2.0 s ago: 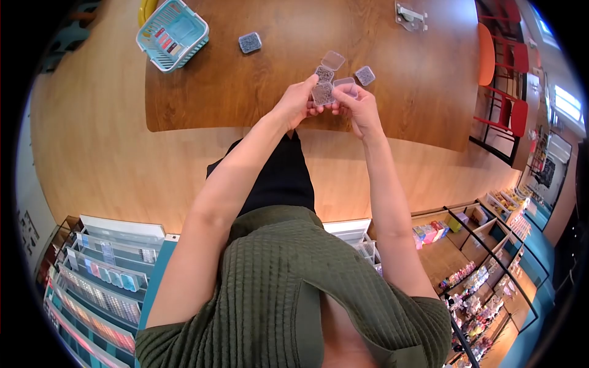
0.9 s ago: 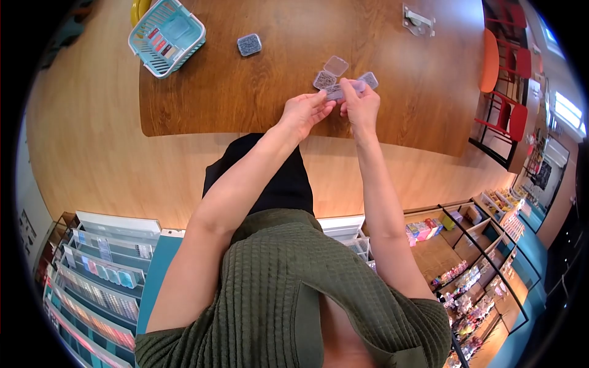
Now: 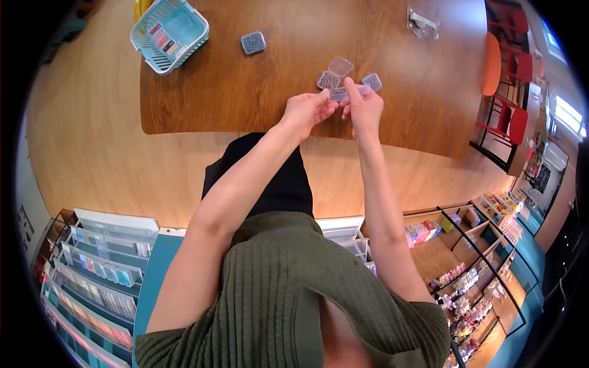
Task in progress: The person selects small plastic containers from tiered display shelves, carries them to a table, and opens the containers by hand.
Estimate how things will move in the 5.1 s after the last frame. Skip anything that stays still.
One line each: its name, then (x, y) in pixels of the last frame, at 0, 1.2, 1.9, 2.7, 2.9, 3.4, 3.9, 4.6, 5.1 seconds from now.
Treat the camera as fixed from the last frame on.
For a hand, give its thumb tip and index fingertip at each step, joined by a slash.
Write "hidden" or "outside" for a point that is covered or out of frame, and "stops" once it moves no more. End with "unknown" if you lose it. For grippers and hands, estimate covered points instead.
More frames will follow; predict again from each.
small clear plastic container with metal pins: (340, 94) (345, 108) (316, 89) (300, 79) (301, 79) (299, 79) (299, 79) (292, 84) (297, 87)
small clear plastic container with metal beads: (372, 83) (372, 83) (370, 83) (368, 84) (356, 92) (314, 113) (294, 106) (265, 85) (279, 77)
left hand: (327, 90)/(326, 98) (342, 107)/(338, 107) (310, 88)/(312, 88) (301, 80)/(291, 77) (300, 80)/(289, 77) (308, 103)/(322, 106) (281, 92)/(302, 98) (249, 77)/(258, 78) (266, 69)/(266, 66)
right hand: (349, 79)/(347, 88) (363, 114)/(368, 91) (346, 70)/(347, 63) (366, 95)/(382, 80) (354, 104)/(365, 90) (316, 129)/(325, 109) (312, 85)/(311, 85) (292, 96)/(293, 73) (295, 100)/(299, 78)

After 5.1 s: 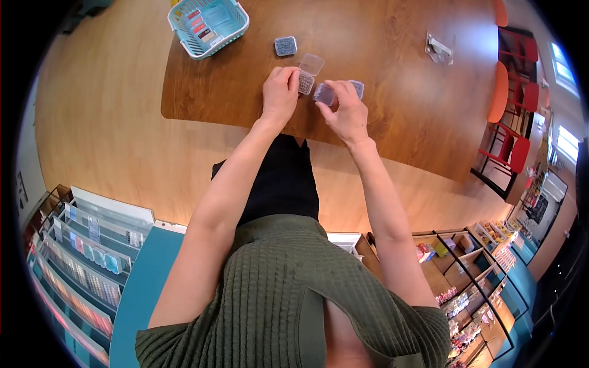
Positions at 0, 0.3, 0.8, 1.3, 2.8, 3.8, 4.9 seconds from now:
small clear plastic container with metal pins: (324, 94) (326, 98) (322, 96) (318, 103) (309, 95) (308, 80) (189, 42)
left hand: (297, 73)/(297, 70) (300, 71)/(299, 70) (304, 78)/(303, 76) (312, 100)/(319, 94) (301, 89)/(319, 88) (290, 94)/(320, 97) (207, 32)/(204, 21)
right hand: (321, 105)/(327, 85) (323, 110)/(330, 90) (322, 110)/(328, 85) (318, 111)/(320, 93) (313, 100)/(326, 73) (309, 73)/(325, 69) (331, 119)/(334, 98)

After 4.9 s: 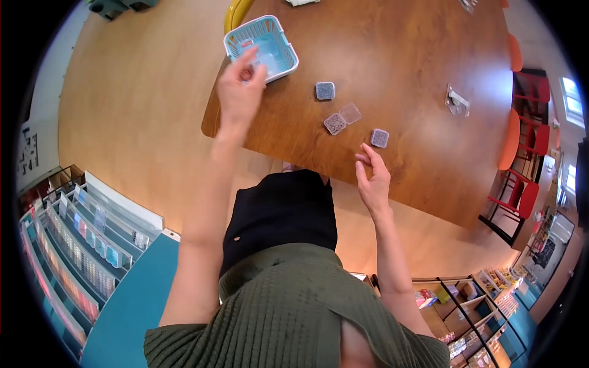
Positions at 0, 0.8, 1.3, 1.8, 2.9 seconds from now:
small clear plastic container with metal pieces: (379, 138) (379, 138) (379, 138) (379, 138) (349, 151)
small clear plastic container with metal beads: (335, 123) (335, 123) (335, 124) (334, 123) (336, 148)
left hand: (266, 67)/(264, 55) (274, 61)/(273, 55) (337, 136)/(332, 114) (336, 135)/(330, 117) (341, 158)/(339, 144)
right hand: (360, 163)/(365, 145) (386, 154)/(399, 139) (356, 117)/(365, 107) (346, 131)/(347, 124) (348, 160)/(353, 146)

